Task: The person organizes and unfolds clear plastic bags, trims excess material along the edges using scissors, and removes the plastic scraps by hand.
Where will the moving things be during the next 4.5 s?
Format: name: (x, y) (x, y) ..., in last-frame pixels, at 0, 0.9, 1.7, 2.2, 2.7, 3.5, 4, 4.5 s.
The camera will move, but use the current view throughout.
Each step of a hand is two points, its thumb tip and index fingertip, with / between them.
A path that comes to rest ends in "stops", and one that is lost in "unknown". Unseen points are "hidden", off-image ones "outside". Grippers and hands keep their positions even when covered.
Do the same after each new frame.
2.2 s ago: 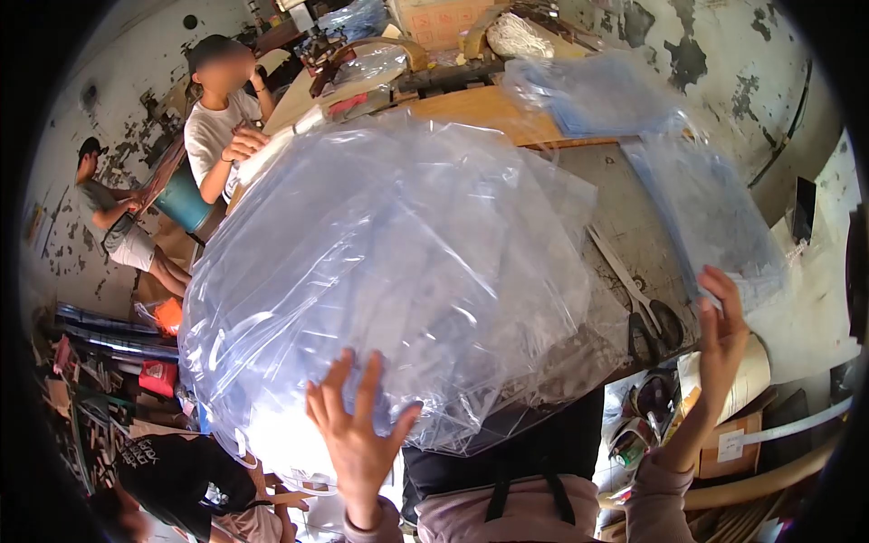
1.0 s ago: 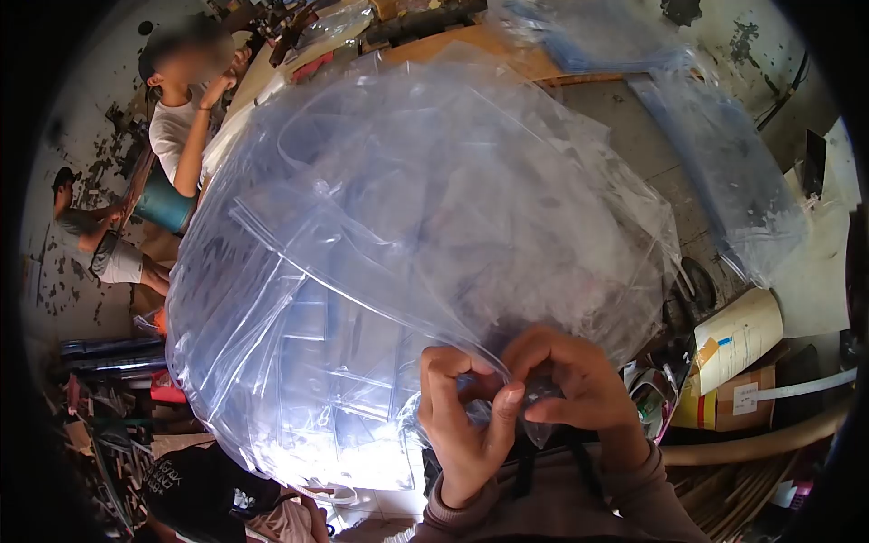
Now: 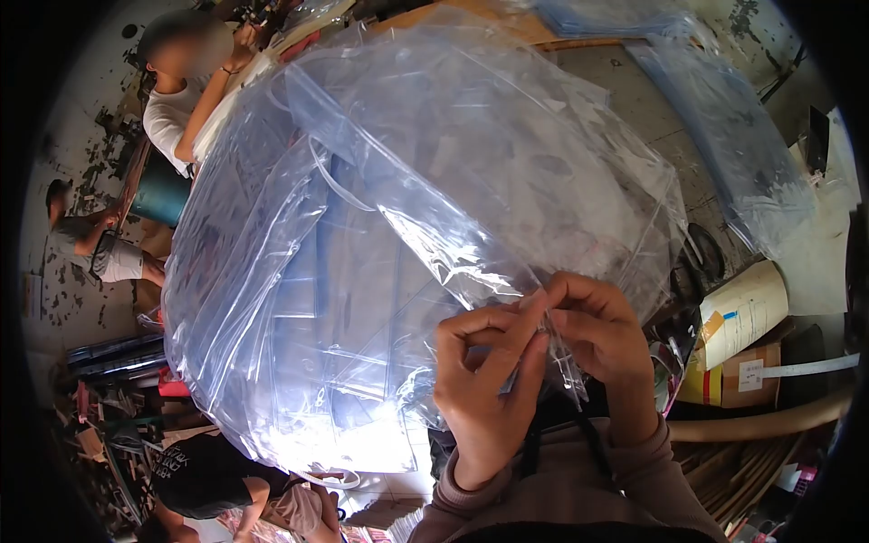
clear plastic bag: (455, 217) (451, 206) (422, 220) (399, 246) (400, 240) (370, 256) (368, 247) (353, 306)
left hand: (537, 338)/(534, 301) (538, 336)/(543, 297) (452, 339)/(399, 290) (406, 349)/(389, 352) (304, 301)/(271, 275) (282, 299)/(275, 306) (219, 378)/(198, 355) (499, 440)/(519, 435)
right hand: (549, 318)/(534, 315) (551, 310)/(537, 309) (527, 353)/(526, 342) (528, 344)/(530, 334) (526, 355)/(526, 348) (522, 356)/(522, 348) (521, 383)/(520, 385) (466, 269)/(469, 256)

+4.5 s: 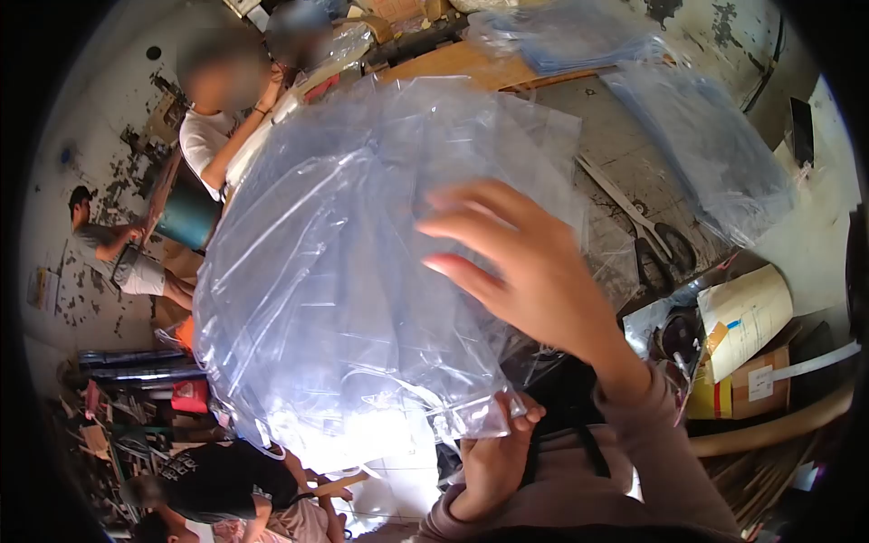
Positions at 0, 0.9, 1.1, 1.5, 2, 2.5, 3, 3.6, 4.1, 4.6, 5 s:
clear plastic bag: (367, 292) (401, 288) (396, 288) (390, 279) (395, 278) (390, 264) (381, 257) stops
large black-handled scissors: (641, 223) (641, 223) (641, 223) (641, 223) (639, 222) (677, 316) (581, 370) (579, 348) (573, 355) stops
left hand: (484, 411)/(503, 408) (562, 405)/(573, 366) (517, 404)/(523, 402) (516, 404)/(514, 416) (520, 396)/(538, 396) (511, 362)/(544, 344) (519, 356)/(544, 342) (531, 354)/(549, 348) stops
right hand: (443, 248)/(443, 236) (553, 366)/(566, 360) (543, 378)/(558, 378) (647, 261)/(665, 240) (658, 268)/(667, 228) (678, 377)/(642, 336) (573, 441)/(568, 396) (582, 423)/(576, 379) (576, 434)/(571, 383) (574, 430)/(572, 382) (584, 433)/(573, 387)

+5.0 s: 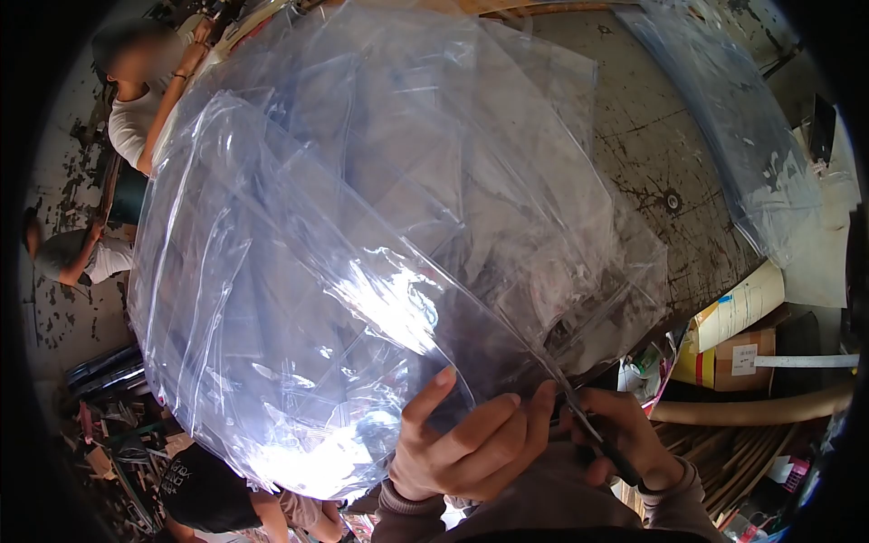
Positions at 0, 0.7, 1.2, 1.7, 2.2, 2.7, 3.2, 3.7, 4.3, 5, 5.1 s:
clear plastic bag: (312, 285) (315, 284) (312, 281) (301, 297) (305, 299) (347, 302) (356, 309) (349, 315) (367, 325) (377, 332) (376, 343)
large black-handled scissors: (569, 396) (567, 395) (564, 392) (651, 321) (644, 275) stops
thin clear plastic scrap: hidden hidden hidden (515, 427) (520, 427) (599, 414) (666, 395) hidden hidden hidden hidden
left hand: (523, 412)/(543, 399) (518, 410)/(541, 398) (520, 412)/(538, 410) (490, 434)/(484, 400) (500, 449)/(502, 434) (503, 489)/(515, 479) (523, 487)/(521, 472) (505, 484)/(517, 472) (524, 486)/(534, 479) (537, 486)/(552, 472) (540, 483)/(557, 470)
right hand: (575, 494)/(565, 422) (572, 487)/(562, 412) (569, 484)/(560, 409) (631, 383)/(672, 313) (533, 467)/(525, 447) (620, 373)/(614, 372) (633, 377)/(658, 370) (545, 468)/(539, 464) (545, 371)/(538, 338) (560, 359)/(573, 356) (561, 366)/(574, 361)

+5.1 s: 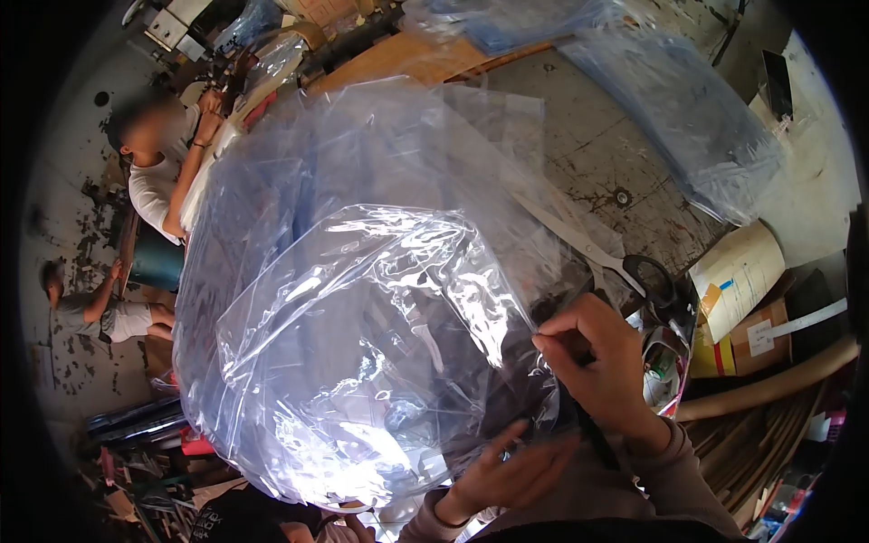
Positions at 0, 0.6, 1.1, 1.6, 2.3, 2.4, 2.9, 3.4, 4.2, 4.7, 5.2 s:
clear plastic bag: (394, 339) (453, 447) (469, 451) (475, 452) (474, 453) (472, 453) (472, 447) (484, 441) (588, 407) hidden hidden
left hand: (555, 466)/(568, 451) (447, 433)/(356, 388) (490, 426)/(463, 411) (478, 446)/(477, 419) (477, 434)/(486, 420) (479, 431)/(488, 417) (483, 416)/(488, 399) (508, 411)/(467, 390) (573, 488)/(588, 448) (271, 411)/(229, 385) (267, 366)/(235, 329)
right hand: (543, 343)/(552, 335) (549, 438)/(541, 422) (535, 431)/(520, 416) (532, 421)/(517, 409) (515, 433)/(515, 420) (514, 430)/(513, 418) (509, 422)/(508, 403) (513, 426)/(511, 401) (685, 403)/(638, 403) unknown

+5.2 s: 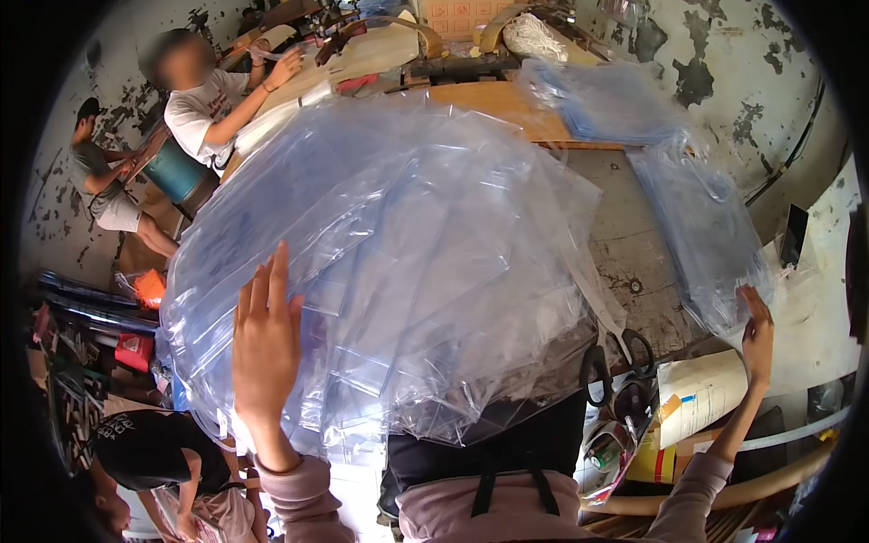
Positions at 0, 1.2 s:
left hand: (300, 303)/(286, 255) (469, 382)/(460, 379)
right hand: (753, 321)/(744, 292) (539, 358)/(558, 366)

